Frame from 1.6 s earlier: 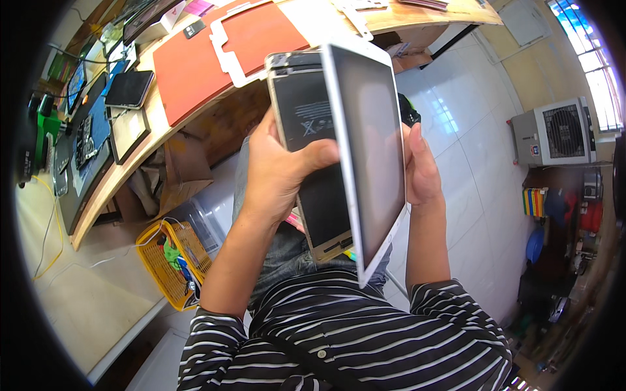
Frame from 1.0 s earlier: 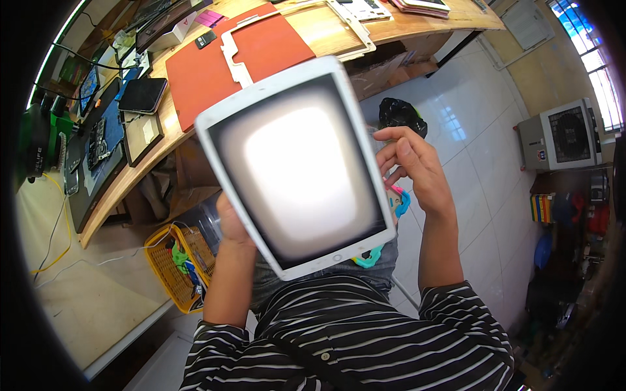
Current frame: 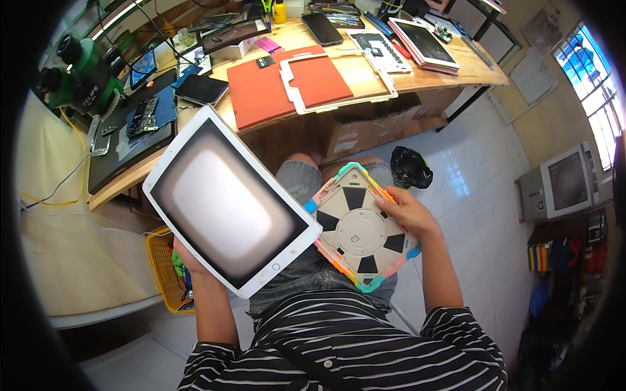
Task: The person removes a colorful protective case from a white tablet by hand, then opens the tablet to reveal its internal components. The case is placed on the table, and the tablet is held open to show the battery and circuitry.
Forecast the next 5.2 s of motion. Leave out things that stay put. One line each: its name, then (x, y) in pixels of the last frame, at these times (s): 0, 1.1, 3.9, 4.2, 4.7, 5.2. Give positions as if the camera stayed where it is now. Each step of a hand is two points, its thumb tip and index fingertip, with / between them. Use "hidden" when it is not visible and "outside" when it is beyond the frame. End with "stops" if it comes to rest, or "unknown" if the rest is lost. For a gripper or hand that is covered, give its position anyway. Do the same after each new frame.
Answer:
white tablet: (230, 201) hidden (283, 91) (276, 90) (273, 90) (284, 95)
colorful protective tablet case: (360, 229) (326, 79) (403, 27) stops
right hand: (378, 200)/(379, 202) (382, 118)/(370, 138) (305, 142)/(297, 85) (313, 136)/(297, 90) (322, 90)/(318, 63) (372, 74)/(365, 76)

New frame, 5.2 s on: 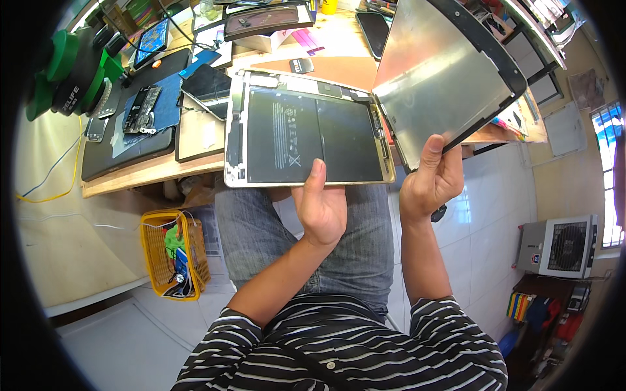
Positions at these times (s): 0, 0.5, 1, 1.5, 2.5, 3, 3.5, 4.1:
white tablet: (318, 132) (333, 160) (338, 154) (338, 147) (338, 158) stops
left hand: (310, 164)/(312, 132) (348, 205)/(350, 177) (373, 217)/(387, 218) (347, 182)/(348, 156) (333, 136)/(335, 108) (352, 130)/(349, 93) stops
right hand: (436, 138)/(425, 133) (452, 134)/(443, 126) (433, 120)/(436, 113) (418, 123)/(418, 122) (434, 121)/(431, 121) stops

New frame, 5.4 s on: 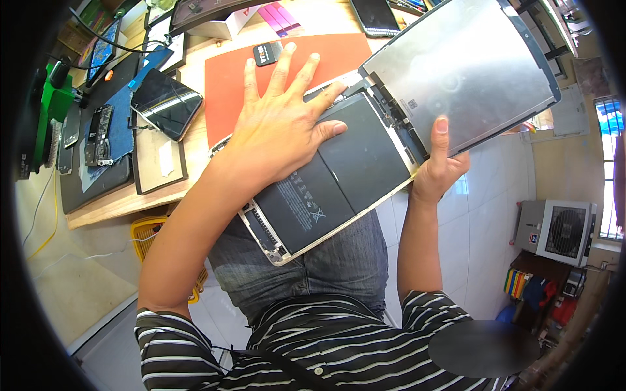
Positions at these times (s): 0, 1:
left hand: (340, 124)/(337, 83) (326, 123)/(327, 79)

